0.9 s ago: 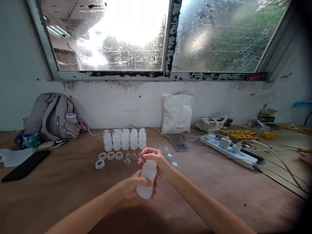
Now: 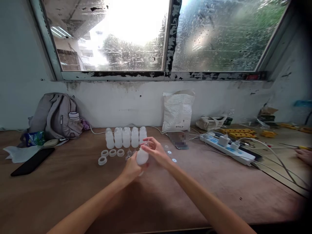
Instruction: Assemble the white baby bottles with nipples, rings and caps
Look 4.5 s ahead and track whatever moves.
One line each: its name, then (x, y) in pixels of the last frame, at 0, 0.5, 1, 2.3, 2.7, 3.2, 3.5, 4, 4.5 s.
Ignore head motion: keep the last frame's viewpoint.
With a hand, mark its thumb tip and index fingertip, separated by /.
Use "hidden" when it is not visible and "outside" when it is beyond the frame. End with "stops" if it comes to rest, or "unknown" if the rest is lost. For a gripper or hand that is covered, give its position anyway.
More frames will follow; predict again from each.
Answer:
white baby bottle: (142, 157) (134, 158) (128, 158) (133, 166) (135, 180) (137, 177) (139, 159) (153, 133) (150, 135)
screw ring with nipple: (146, 146) (143, 153) (139, 154) (146, 165) (148, 178) (149, 174) (146, 150) (155, 125) (151, 128)
clear bottle cap: hidden (156, 156) (151, 154) (152, 166) (154, 180) (152, 175) (148, 146) (156, 123) (152, 126)
left hand: (147, 165)/(143, 158) (135, 164)/(133, 156) (130, 160)/(128, 157) (136, 170)/(135, 164) (133, 173)/(135, 176) (132, 176)/(136, 174) (142, 168)/(138, 156) (130, 161)/(133, 156) (125, 157)/(127, 153)
right hand: (144, 145)/(144, 143) (157, 156)/(156, 152) (155, 157)/(156, 153) (154, 157)/(161, 168) (155, 171)/(158, 183) (154, 163)/(154, 175) (147, 147)/(146, 147) (154, 125)/(155, 121) (150, 126)/(151, 124)

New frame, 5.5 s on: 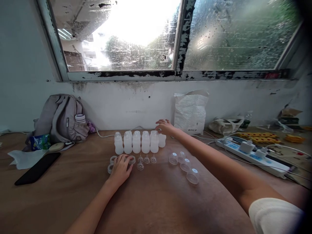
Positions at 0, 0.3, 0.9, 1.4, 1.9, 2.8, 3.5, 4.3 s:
white screw ring: (132, 160) (132, 160) (138, 162) (140, 166) (140, 170) (145, 166) (144, 171) (144, 171)
clear silicone nipple: (140, 166) (140, 166) (142, 167) (145, 166) (142, 164) (144, 167) (143, 171) (143, 172)
left hand: (131, 164)/(133, 159) (133, 164)/(135, 159) (140, 166)/(138, 158) (143, 170)/(142, 162) (142, 169)/(142, 166) (144, 167)/(144, 163) (143, 173)/(144, 169) (144, 166)/(144, 169)
right hand: (159, 132)/(156, 132) (159, 131)/(154, 130) (146, 170)/(143, 166) (145, 169)/(142, 167) (149, 165)/(143, 163) (146, 165)/(146, 162) (147, 173)/(144, 167) (145, 166)/(145, 169)

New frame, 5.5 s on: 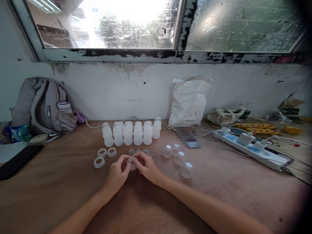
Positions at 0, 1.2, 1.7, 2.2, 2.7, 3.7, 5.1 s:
white screw ring: (132, 163) (132, 163) (129, 165) (129, 165) (128, 161) (126, 159) (146, 159)
clear silicone nipple: (132, 164) (132, 164) (130, 166) (132, 161) (133, 159) (128, 153) (148, 153)
left hand: (131, 162)/(132, 161) (130, 165)/(131, 161) (129, 163)/(129, 161) (131, 164)/(130, 160) (133, 163)/(130, 159) (122, 154)/(127, 154) (148, 163)/(147, 154)
right hand: (134, 160)/(132, 160) (135, 165)/(133, 161) (135, 165)/(131, 162) (133, 159)/(132, 158) (136, 156)/(139, 162) unknown

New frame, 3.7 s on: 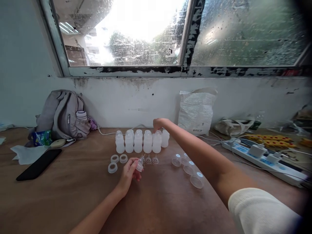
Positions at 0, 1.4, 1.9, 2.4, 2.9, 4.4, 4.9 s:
white screw ring: (139, 166) (160, 167) (161, 168) (167, 162) (169, 168) (170, 153) (167, 139)
clear silicone nipple: (142, 161) (162, 161) (162, 162) (169, 158) (173, 166) (174, 148) (169, 137)
white baby bottle: hidden (158, 177) (161, 181) (159, 176) (155, 175) (160, 169) (158, 152)
left hand: (137, 161)/(140, 162) (162, 170)/(161, 162) (162, 173)/(156, 163) (165, 178)/(160, 168) (159, 173)/(158, 169) (160, 165)/(165, 165) (164, 157)/(161, 151)

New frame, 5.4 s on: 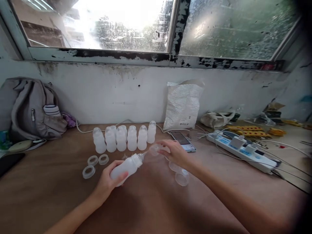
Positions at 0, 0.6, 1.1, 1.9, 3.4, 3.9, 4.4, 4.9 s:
white screw ring: (137, 160) (135, 173) (136, 173) (139, 188) (155, 136) (146, 133) (144, 131) (144, 130)
clear silicone nipple: (142, 155) (142, 170) (142, 171) (145, 186) hidden hidden hidden hidden
white baby bottle: (124, 171) (119, 183) (120, 177) (121, 193) (150, 146) (145, 143) (143, 140) (143, 140)
clear bottle cap: (155, 150) (141, 171) (143, 171) (146, 187) (157, 133) (147, 131) (145, 128) (144, 127)
capped white baby bottle: (142, 138) (142, 138) (142, 138) (142, 138) (142, 138) (141, 131) (141, 127) (140, 126)
left hand: (128, 171)/(128, 166) (122, 184)/(122, 171) (122, 175)/(120, 173) (122, 195)/(117, 189) (135, 207)/(135, 180) (135, 206)/(136, 182) stops
right hand: (159, 151)/(155, 145) (145, 165)/(144, 166) (140, 172)/(146, 176) (142, 199)/(137, 180) (149, 149)/(151, 142) (143, 146)/(147, 138) (141, 144)/(145, 136) (137, 117)/(137, 119)

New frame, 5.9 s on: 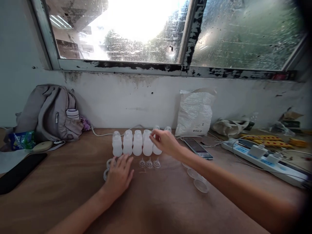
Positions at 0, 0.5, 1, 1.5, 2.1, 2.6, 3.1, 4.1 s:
white screw ring: (129, 165) (133, 166) (156, 180) (153, 182) (156, 175) (155, 184) (156, 186) (157, 187)
clear silicone nipple: (157, 164) (156, 168) (157, 178) (154, 179) (157, 175) (156, 184) (158, 186) (158, 187)
left hand: (132, 171)/(135, 161) (132, 169)/(135, 162) (156, 182)/(160, 175) (157, 181)/(157, 177) (154, 170)/(153, 169) (156, 180)/(158, 181) stops
right hand: (151, 136)/(151, 137) (157, 171)/(157, 168) (165, 171)/(162, 167) (163, 174)/(160, 171) (160, 172)/(160, 174) (160, 181)/(160, 181) (158, 178)/(160, 182) (159, 178)/(161, 182)

